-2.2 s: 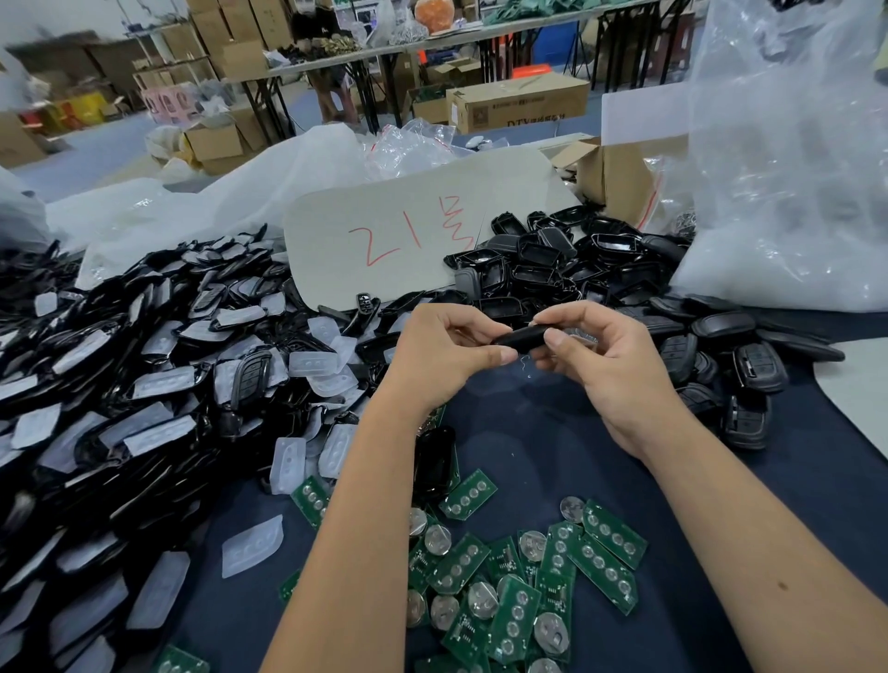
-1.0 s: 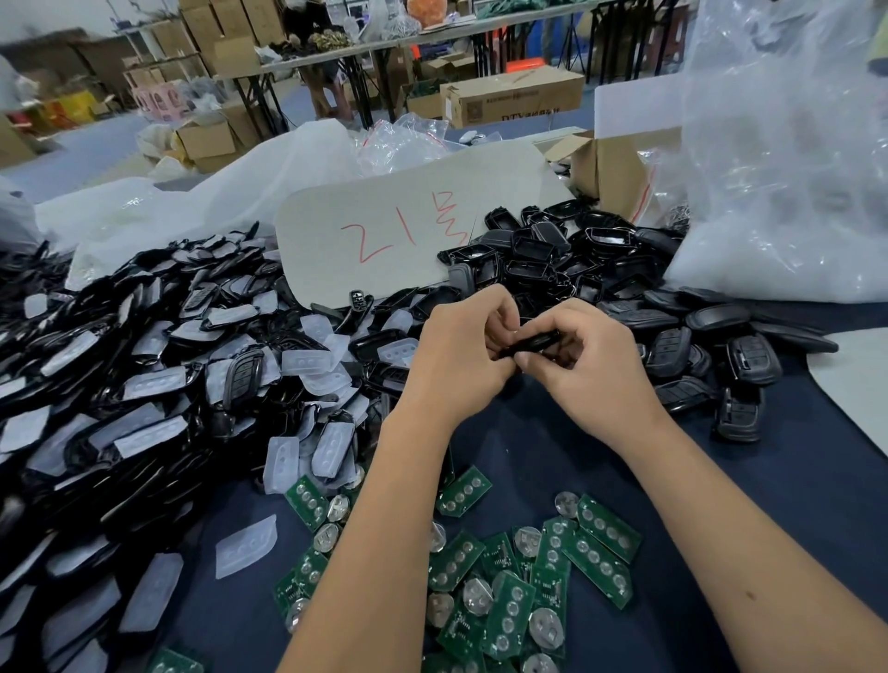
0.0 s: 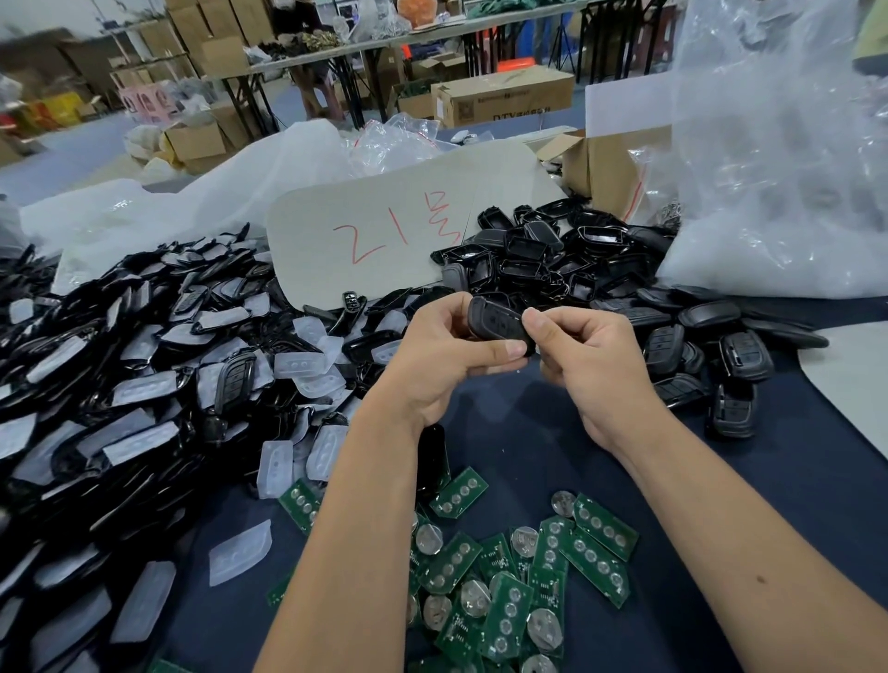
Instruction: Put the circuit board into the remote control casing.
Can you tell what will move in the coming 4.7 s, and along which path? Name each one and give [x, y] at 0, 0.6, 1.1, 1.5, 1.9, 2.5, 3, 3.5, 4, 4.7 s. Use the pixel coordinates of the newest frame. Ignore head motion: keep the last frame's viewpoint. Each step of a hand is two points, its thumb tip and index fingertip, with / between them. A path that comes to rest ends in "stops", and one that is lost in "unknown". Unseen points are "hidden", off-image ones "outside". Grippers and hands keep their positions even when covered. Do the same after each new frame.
assembled black remote: [498, 323] [526, 337] [579, 336] [579, 336] hidden hidden hidden hidden hidden hidden
green circuit board: [605, 526] [605, 526] [605, 526] [612, 530] [525, 373] [525, 342] [511, 334] [512, 339] [486, 365] [492, 368]
black remote casing shell: [430, 461] [430, 461] [430, 461] [430, 461] [430, 461] [430, 461] [426, 367] [464, 360] [476, 371] [479, 374]
silver coin battery: [563, 502] [563, 502] [563, 502] [560, 502] [530, 478] stops
left hand: [521, 355]/[506, 323] [526, 356]/[508, 340] [556, 434]/[558, 405] [613, 527]/[591, 489] [512, 393]/[498, 377] [443, 394]/[435, 380] [426, 340]/[432, 337] [473, 349]/[479, 343] [465, 386]/[511, 350] [482, 373]/[499, 347]
right hand: [526, 312]/[520, 339] [561, 292]/[556, 305] [623, 289]/[633, 274] [575, 308]/[570, 314] [514, 346]/[503, 345] [504, 347]/[513, 350] [527, 325]/[513, 315] [528, 321]/[528, 327] [496, 340]/[503, 344] [488, 354]/[505, 356]

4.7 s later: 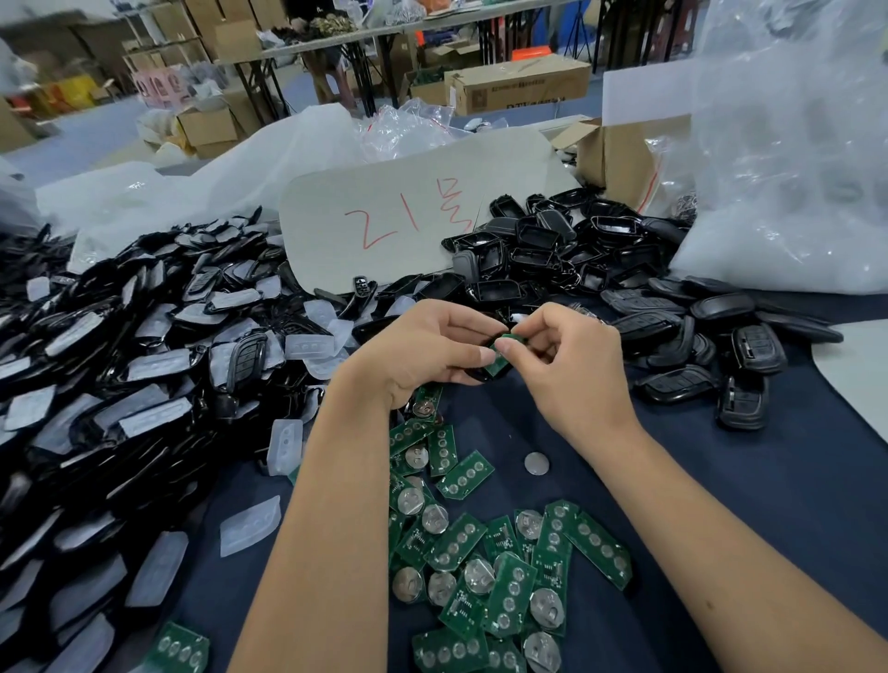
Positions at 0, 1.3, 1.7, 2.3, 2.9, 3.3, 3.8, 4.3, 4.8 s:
green circuit board: [501, 354] [445, 289] [114, 284] [93, 297] [500, 383] [496, 380] [496, 380] [496, 380] [512, 341]
black remote casing shell: [488, 359] [438, 288] [89, 280] [68, 294] [500, 376] [495, 383] [495, 383] [495, 383] [512, 344]
black remote cover with button pad: hidden hidden hidden [215, 319] [542, 323] [523, 341] [534, 314] [558, 303] [554, 309]
left hand: [491, 359]/[509, 333] [444, 302]/[438, 292] [104, 273]/[87, 298] [82, 275]/[63, 302] [512, 370]/[505, 348] [506, 339]/[506, 334] [519, 333]/[528, 320] [530, 340]/[540, 331] [519, 346]/[495, 355]
right hand: [497, 340]/[514, 343] [459, 300]/[469, 305] [219, 338]/[220, 324] [211, 316]/[204, 319] [563, 311]/[545, 306] [538, 327]/[525, 309] [548, 313]/[551, 297] [534, 308]/[557, 306] [560, 301]/[554, 290]

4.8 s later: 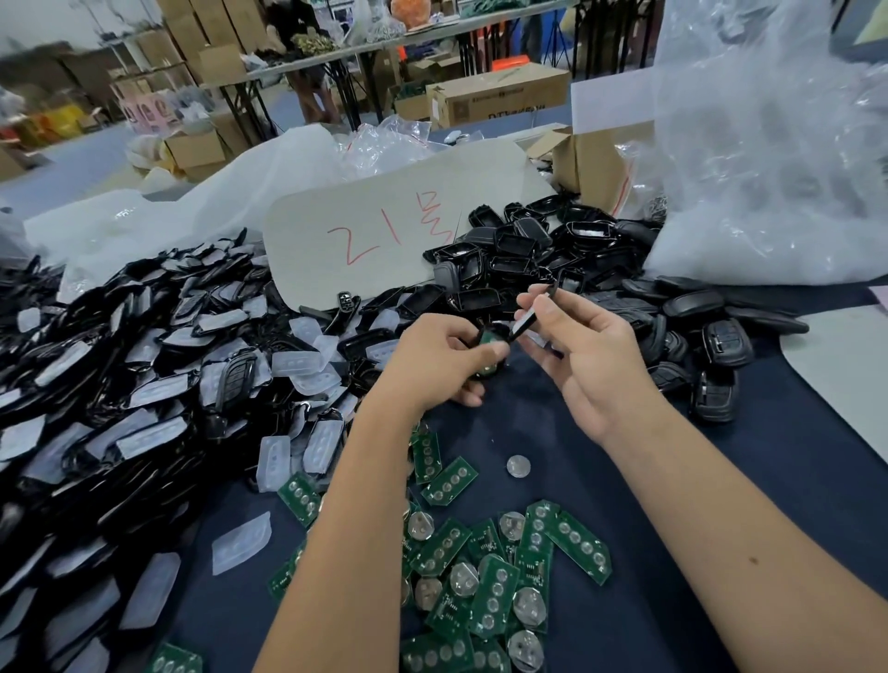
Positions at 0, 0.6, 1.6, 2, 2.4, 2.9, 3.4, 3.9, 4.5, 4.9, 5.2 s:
green circuit board: [490, 348] [480, 330] [508, 339] hidden hidden hidden hidden hidden hidden hidden hidden
black remote casing shell: [490, 351] [479, 332] [512, 336] [514, 348] [509, 331] [509, 341] [495, 314] [497, 319] [604, 292] hidden hidden
black remote cover with button pad: [530, 315] [516, 327] [524, 326] [517, 346] [510, 327] [511, 338] [496, 312] [498, 317] [601, 291] hidden hidden
left hand: [499, 353]/[476, 363] [478, 347]/[489, 344] [510, 359]/[513, 359] [508, 366]/[524, 362] [501, 350]/[499, 331] [496, 359]/[498, 333] [511, 344]/[489, 321] [516, 348]/[500, 316] [522, 305]/[531, 311] [470, 287]/[491, 334] [475, 348]/[497, 323]
right hand: [535, 307]/[529, 296] [526, 315]/[510, 311] [512, 310]/[524, 331] [520, 322]/[509, 313] [528, 323]/[519, 317] [509, 356]/[507, 334] [525, 310]/[514, 314] [519, 303]/[524, 337] [646, 275]/[641, 289] [602, 288]/[603, 281] [517, 332]/[516, 335]

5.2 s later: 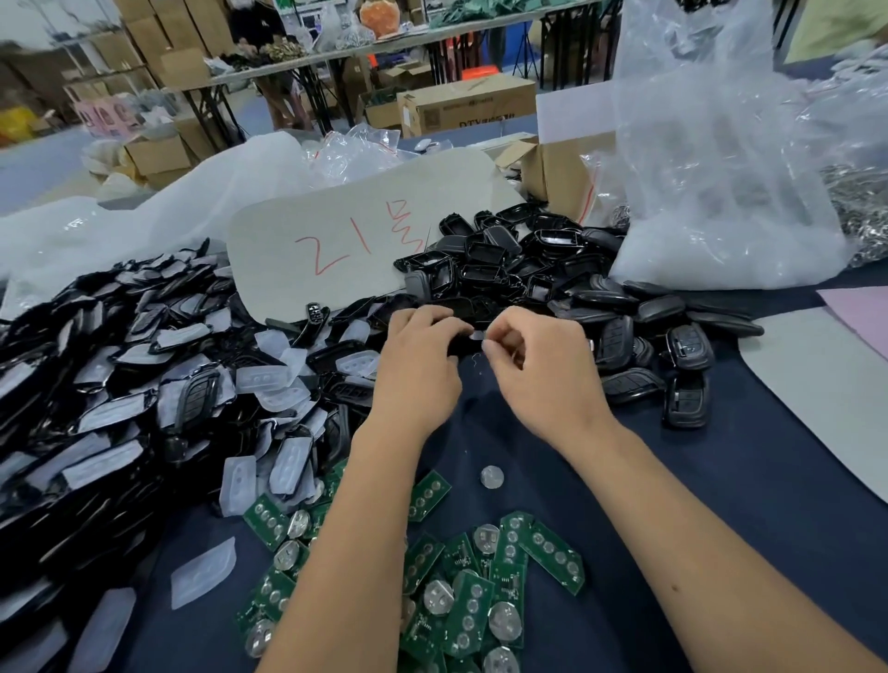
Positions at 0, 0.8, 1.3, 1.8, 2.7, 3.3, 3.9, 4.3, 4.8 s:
green circuit board: hidden [433, 415] [487, 354] [485, 355] [480, 349] [475, 347] [417, 355] [178, 362] [140, 354]
black remote casing shell: [465, 343] [385, 316] [386, 304] [423, 325] [475, 351] [475, 345] [416, 353] [174, 364] [138, 356]
left hand: [446, 358]/[468, 332] [408, 299]/[413, 327] [371, 290]/[405, 294] [413, 318]/[431, 310] [457, 370]/[494, 336] [459, 352]/[469, 331] [400, 359]/[403, 350] [150, 354]/[170, 348] [91, 354]/[121, 344]
right hand: [487, 342]/[486, 345] [437, 433]/[458, 417] [481, 355]/[491, 345] [479, 335]/[494, 336] [491, 328]/[500, 331] [473, 340]/[504, 332] [428, 359]/[439, 352] [255, 403]/[251, 387] [210, 392]/[142, 392]

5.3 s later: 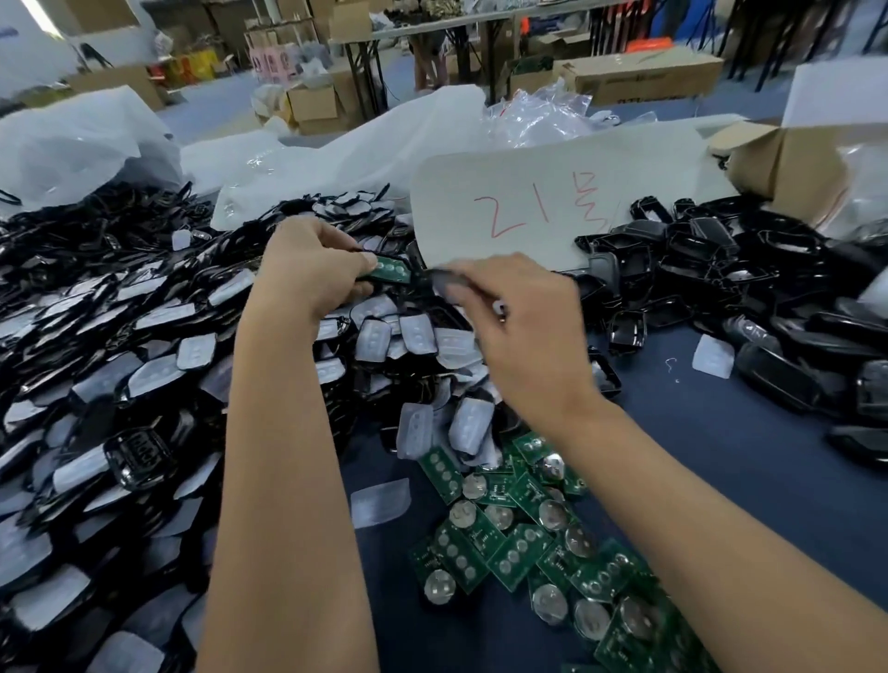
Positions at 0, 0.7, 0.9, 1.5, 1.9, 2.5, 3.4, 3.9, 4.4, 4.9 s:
green circuit board: [388, 269] [662, 407] [662, 407] [662, 407] [662, 407] [663, 413] [650, 337] [662, 332] [688, 326] hidden
black remote casing shell: [388, 271] [662, 409] [662, 409] [662, 409] [662, 409] [663, 407] [648, 338] [660, 333] [687, 331] [733, 340]
black remote cover with button pad: [450, 283] [704, 354] [690, 346] [715, 330] [701, 317] [745, 328] [703, 340] [707, 346] [704, 347] [730, 333]
left hand: [367, 260]/[357, 251] [663, 354]/[701, 318] [686, 356]/[699, 349] [698, 350]/[709, 351] [687, 332]/[685, 330] [688, 406]/[650, 371] [648, 346]/[635, 316] [660, 343]/[645, 307] [683, 337]/[668, 329] [714, 371]/[727, 341]
right hand: [454, 283]/[446, 268] [704, 345]/[721, 316] [732, 324]/[735, 331] [737, 345]/[742, 313] [736, 326]/[724, 315] [760, 314]/[760, 305] [739, 333]/[699, 319] [745, 330]/[706, 326] [726, 331]/[715, 325] [721, 319]/[717, 346]

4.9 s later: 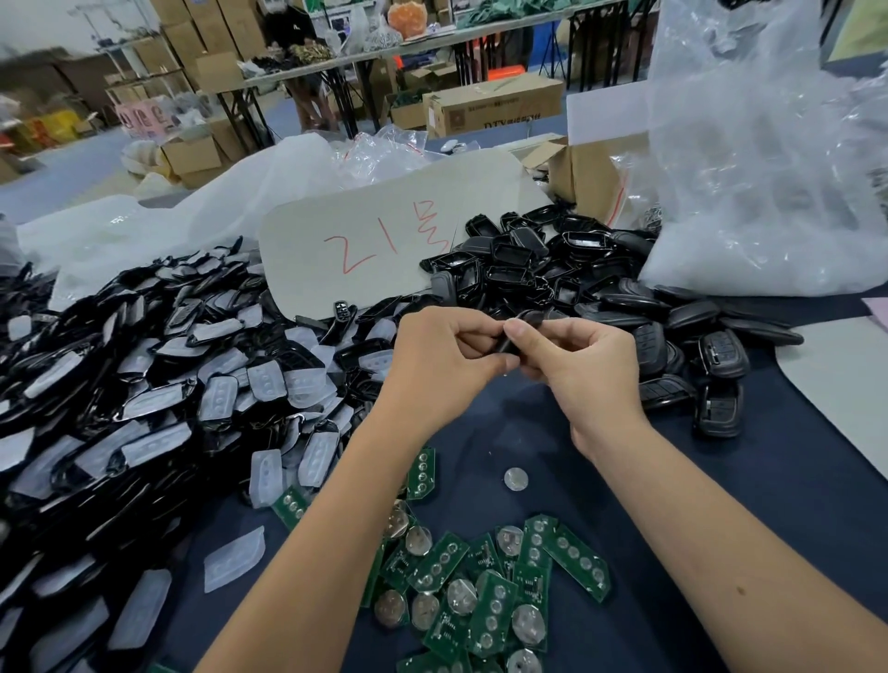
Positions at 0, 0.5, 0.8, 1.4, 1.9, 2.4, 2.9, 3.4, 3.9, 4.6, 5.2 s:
black remote casing shell: [516, 334] [512, 353] [510, 343] [498, 343] [500, 354] [492, 347] [493, 345] [505, 346] [499, 333] [501, 358] [482, 340]
black remote cover with button pad: [524, 327] [513, 350] [510, 339] [499, 339] [500, 350] [493, 343] [494, 341] [505, 342] [499, 329] [501, 353] [482, 337]
left hand: [515, 362]/[516, 336] [501, 364]/[501, 344] [495, 360]/[488, 347] [483, 360]/[475, 343] [476, 372]/[473, 353] [479, 368]/[476, 336] [484, 373]/[477, 330] [478, 338]/[483, 339] [483, 341]/[479, 323] [487, 369]/[476, 334] [496, 361]/[491, 335]
right hand: [508, 318]/[519, 340] [520, 325]/[506, 327] [526, 323]/[514, 321] [513, 340]/[501, 324] [495, 364]/[495, 343] [487, 364]/[488, 330] [490, 361]/[491, 325] [493, 365]/[493, 323] [506, 336]/[499, 315] [493, 368]/[489, 346] [505, 322]/[500, 348]

